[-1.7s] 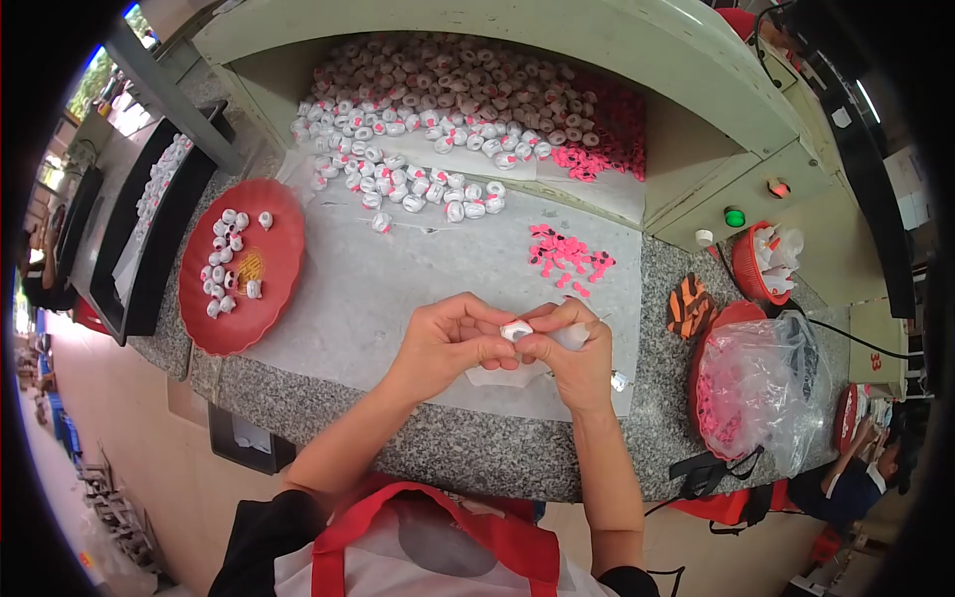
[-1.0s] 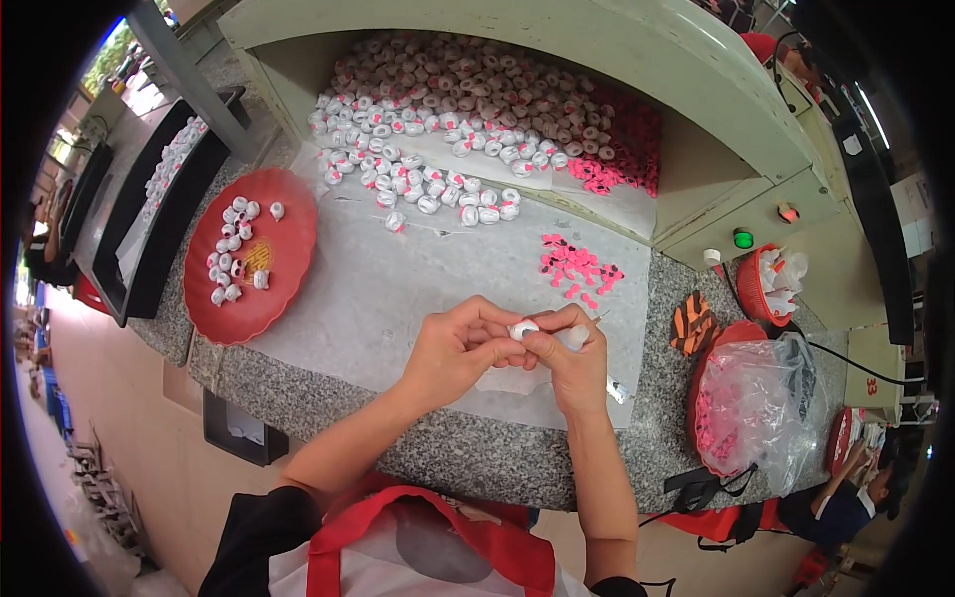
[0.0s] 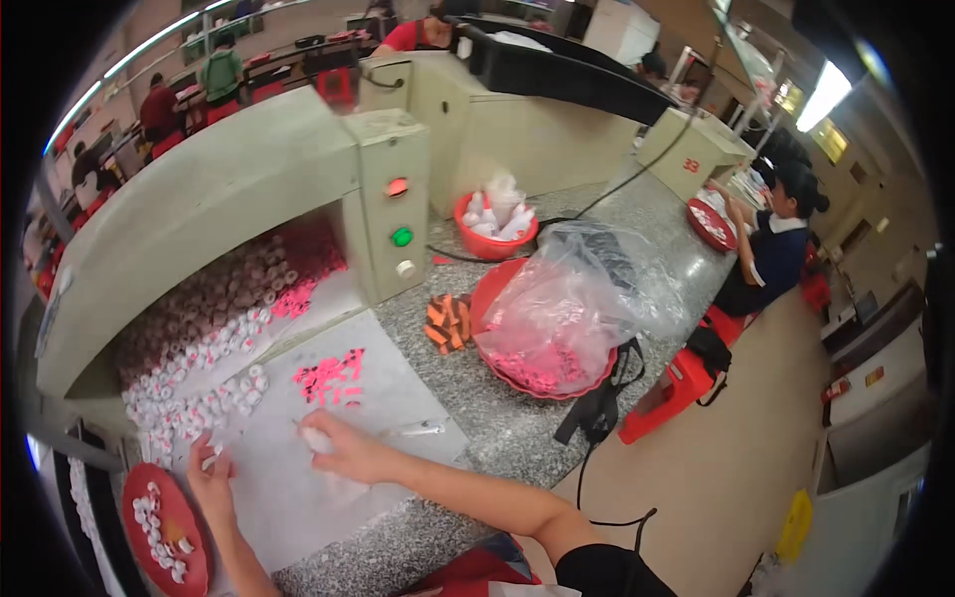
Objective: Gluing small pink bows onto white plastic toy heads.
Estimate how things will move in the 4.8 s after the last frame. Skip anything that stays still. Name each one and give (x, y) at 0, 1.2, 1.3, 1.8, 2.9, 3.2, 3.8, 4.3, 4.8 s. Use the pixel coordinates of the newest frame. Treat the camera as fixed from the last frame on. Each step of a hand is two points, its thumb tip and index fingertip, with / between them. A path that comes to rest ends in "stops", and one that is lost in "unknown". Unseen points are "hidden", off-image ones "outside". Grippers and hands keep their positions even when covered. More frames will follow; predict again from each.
translucent glue squeeze bottle: (316, 439) (350, 483) (351, 483) (353, 482) (359, 477) (356, 434) (377, 403) (349, 445) (355, 443)
white plastic toy head: (213, 448) (278, 462) (278, 461) (283, 460) (295, 456) (296, 459) (313, 447) (317, 453) (329, 453)
small pink bow: hidden hidden hidden hidden hidden hidden (348, 409) (309, 461) (318, 455)
left hand: (224, 455)/(212, 436) (298, 471)/(274, 449) (298, 471)/(274, 448) (299, 473)/(277, 451) (298, 472)/(277, 446) (298, 473)/(277, 447) (311, 464)/(295, 441) stops
right hand: (316, 458)/(304, 426) (336, 484)/(328, 461) (336, 486)/(328, 464) (337, 485)/(328, 465) (341, 480)/(338, 462) (345, 443)/(345, 427) (354, 413)/(350, 403) (320, 464)/(318, 454) (324, 463)/(321, 444)

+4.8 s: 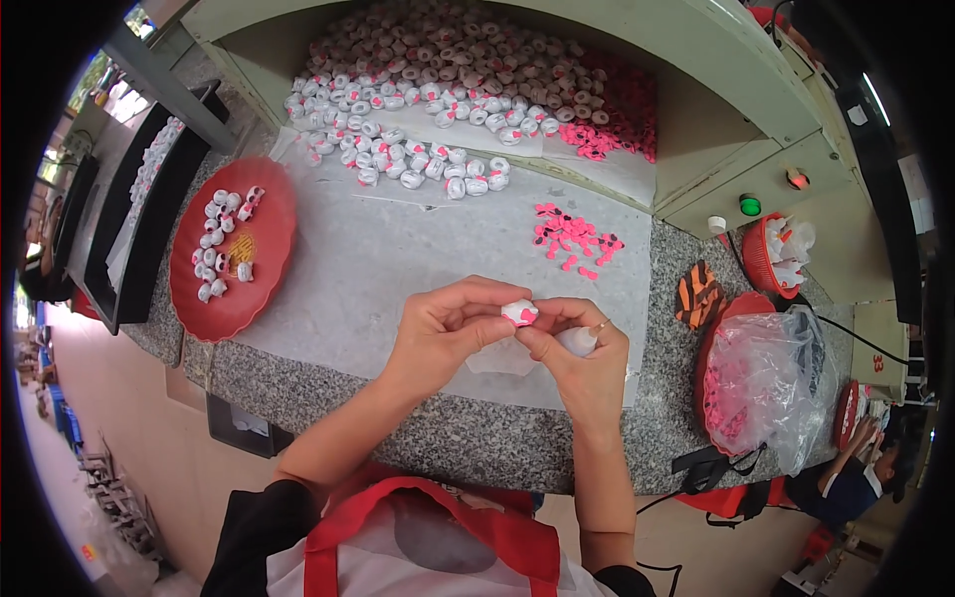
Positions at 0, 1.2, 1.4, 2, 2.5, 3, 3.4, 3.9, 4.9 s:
translucent glue squeeze bottle: (577, 340) (578, 340) (573, 334) (544, 323) (568, 317) (560, 317) (597, 313) (574, 392) (568, 396)
white plastic toy head: (519, 313) (516, 327) (509, 329) (448, 294) (519, 300) (253, 213) stops
white plastic toy head: hidden hidden hidden hidden hidden (424, 163) (475, 265) (485, 294) (483, 299)
left hand: (505, 326)/(518, 292) (506, 341)/(507, 313) (507, 343)/(506, 315) (481, 315)/(480, 297) (495, 313)/(498, 291) (453, 192)/(438, 178) (468, 270)/(484, 244) (486, 314)/(484, 272) (485, 316)/(483, 276)
right hand: (523, 328)/(537, 308) (529, 333)/(538, 319) (526, 328)/(533, 316) (503, 314)/(500, 301) (515, 310)/(519, 305) (519, 310)/(534, 293) (585, 319)/(600, 290) (552, 387)/(572, 358) (540, 381)/(557, 359)

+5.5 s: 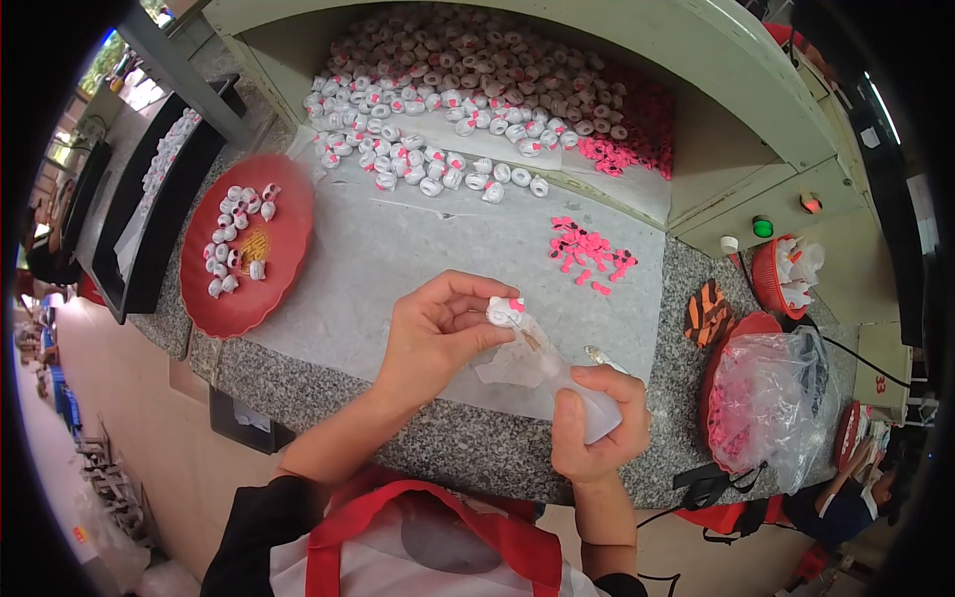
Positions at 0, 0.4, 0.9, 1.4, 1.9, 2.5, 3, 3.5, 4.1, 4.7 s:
translucent glue squeeze bottle: (591, 407) (593, 404) (650, 316) (611, 357) (591, 378) (596, 366) (587, 373) (589, 364) (579, 364) (601, 364)
white plastic toy head: (504, 310) (500, 307) (508, 306) (516, 310) (527, 329) (537, 338) (532, 327) (535, 331) (534, 328) (543, 337)
small pink bow: hidden hidden hidden (558, 327) (528, 339) (544, 347) (539, 338) (543, 338) (537, 337) hidden
left hand: (506, 334)/(502, 291) (503, 332)/(498, 289) (505, 330)/(503, 289) (514, 329)/(514, 293) (518, 345)/(530, 311) (524, 351)/(540, 321) (523, 344)/(531, 314) (525, 347)/(540, 315) (515, 329)/(527, 304) (520, 357)/(527, 325)
right hand: (562, 393)/(582, 371) (565, 386)/(589, 366) (621, 301)/(625, 287) (571, 329)/(575, 323) (549, 346)/(559, 339) (542, 356)/(557, 329) (541, 348)/(556, 343) (541, 347)/(552, 329) (531, 351)/(549, 321) (546, 349)/(554, 329)

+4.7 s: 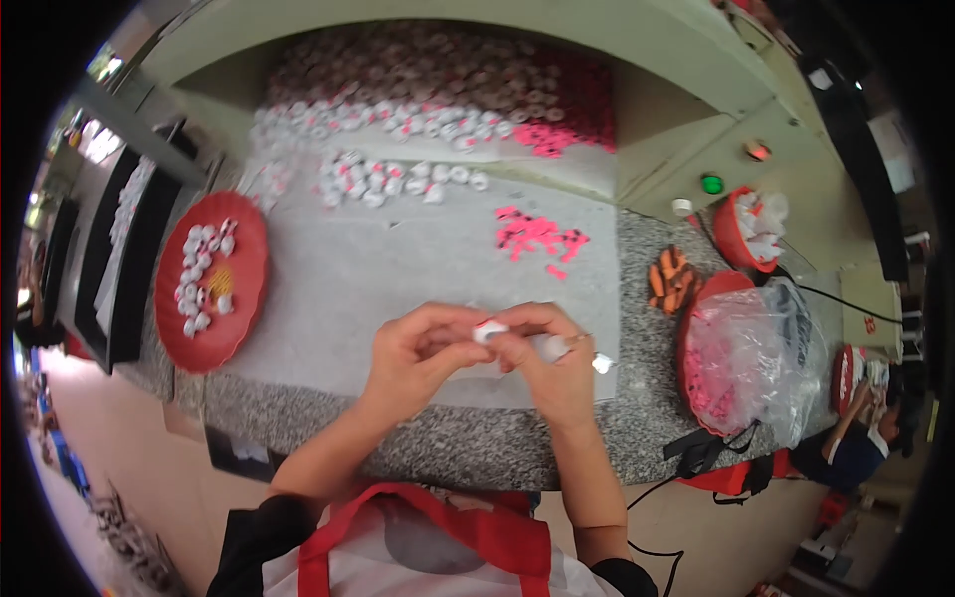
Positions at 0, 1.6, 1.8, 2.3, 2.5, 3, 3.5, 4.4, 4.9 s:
translucent glue squeeze bottle: (551, 348) (537, 342) (534, 348) (528, 345) (526, 346) (526, 344) (539, 323) (552, 393) (547, 394)
white plastic toy head: hidden hidden hidden hidden hidden hidden (414, 265) (459, 308) (458, 312)
left hand: (471, 354)/(472, 322) (489, 338)/(475, 324) (495, 337)/(480, 323) (490, 334)/(475, 324) (488, 333)/(472, 323) (273, 262)/(259, 246) (390, 265)/(409, 240) (457, 330)/(449, 290) (455, 334)/(449, 292)
right hand: (493, 342)/(499, 322) (519, 312)/(513, 305) (522, 312)/(514, 307) (518, 309)/(511, 304) (518, 308)/(508, 302) (488, 340)/(497, 318) (525, 327)/(539, 294) (529, 392)/(549, 361) (521, 384)/(540, 360)

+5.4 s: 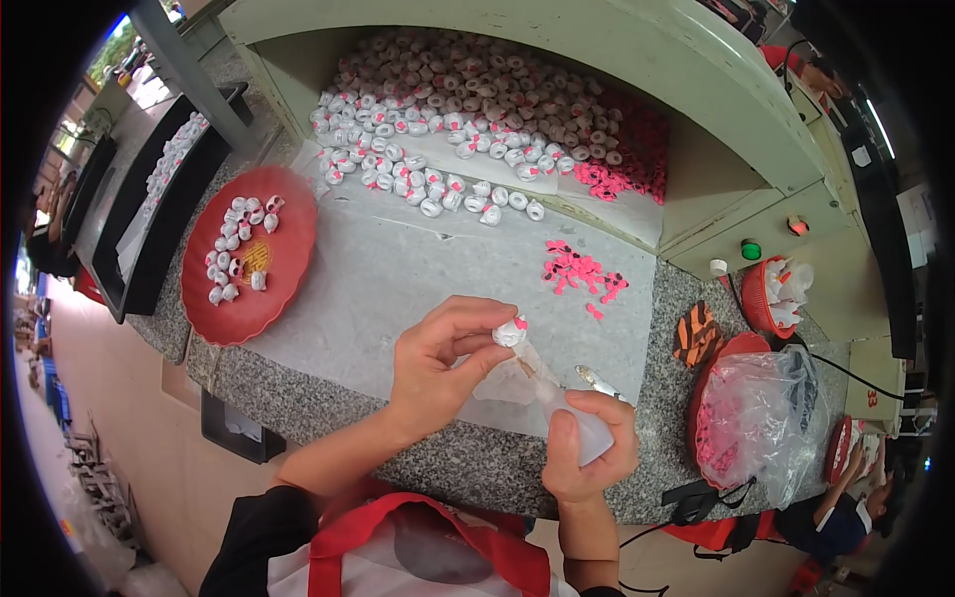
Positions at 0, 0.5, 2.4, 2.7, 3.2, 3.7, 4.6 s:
translucent glue squeeze bottle: (582, 430) (590, 429) (559, 320) (617, 363) (580, 372) (533, 357) (551, 361)
white plastic toy head: (509, 333) (512, 332) (475, 315) (526, 328) (526, 343) (484, 331) (501, 330)
small pink bow: (594, 310) (594, 310) hidden (565, 338) (525, 349) hidden hidden
left hand: (501, 351)/(507, 314) (503, 353)/(508, 312) (469, 329)/(471, 291) (515, 347)/(521, 309) (512, 358)/(523, 327) (476, 342)/(484, 312) (487, 334)/(496, 312)
right hand: (558, 415)/(576, 398) (564, 416)/(581, 395) (555, 329)/(559, 317) (573, 346)/(579, 339) (535, 355)/(547, 349) (506, 351)/(520, 333) (522, 349)/(530, 336)

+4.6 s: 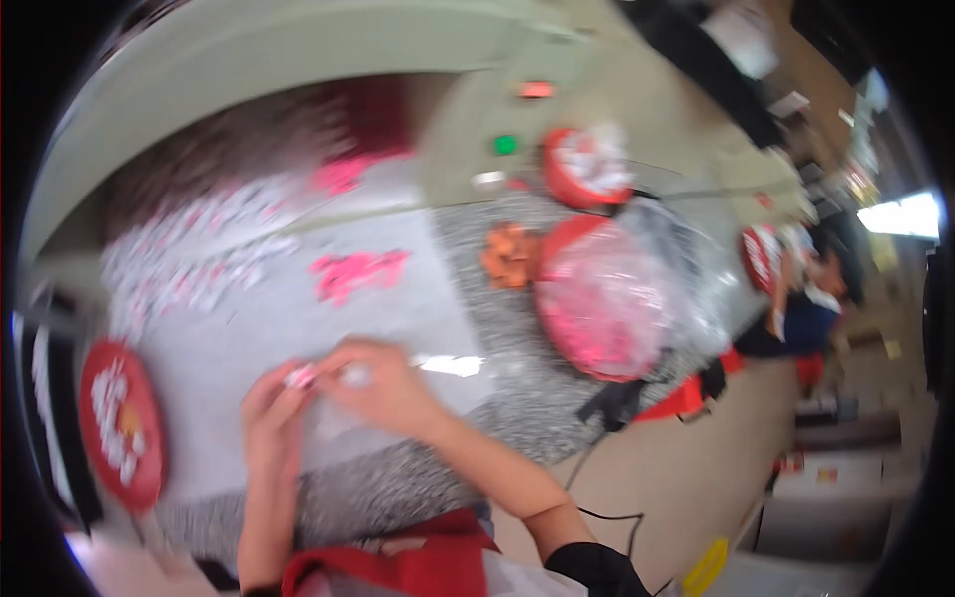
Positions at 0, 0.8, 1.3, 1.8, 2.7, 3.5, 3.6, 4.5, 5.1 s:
translucent glue squeeze bottle: (355, 376) (372, 370) (362, 365) (351, 387) (385, 411) (367, 443) (369, 442) (375, 435) (377, 431)
white plastic toy head: (301, 376) (324, 385) (319, 373) (265, 399) hidden hidden hidden hidden hidden
white plastic toy head: (208, 305) (208, 305) (208, 305) (208, 305) (279, 383) (269, 390) (267, 389) (278, 385) (280, 384)
left hand: (293, 386)/(295, 361) (315, 403)/(307, 383) (320, 394)/(310, 373) (257, 416)/(246, 394) (286, 388)/(279, 357) (291, 403)/(265, 371) (288, 403)/(263, 372) (292, 405)/(274, 367) (292, 403)/(275, 365)
right hand: (324, 383)/(323, 367) (334, 394)/(331, 370) (329, 380)/(329, 358) (317, 394)/(318, 378) (366, 410)/(364, 368) (344, 437)/(340, 413) (345, 436)/(339, 413) (350, 430)/(345, 403) (350, 428)/(351, 406)

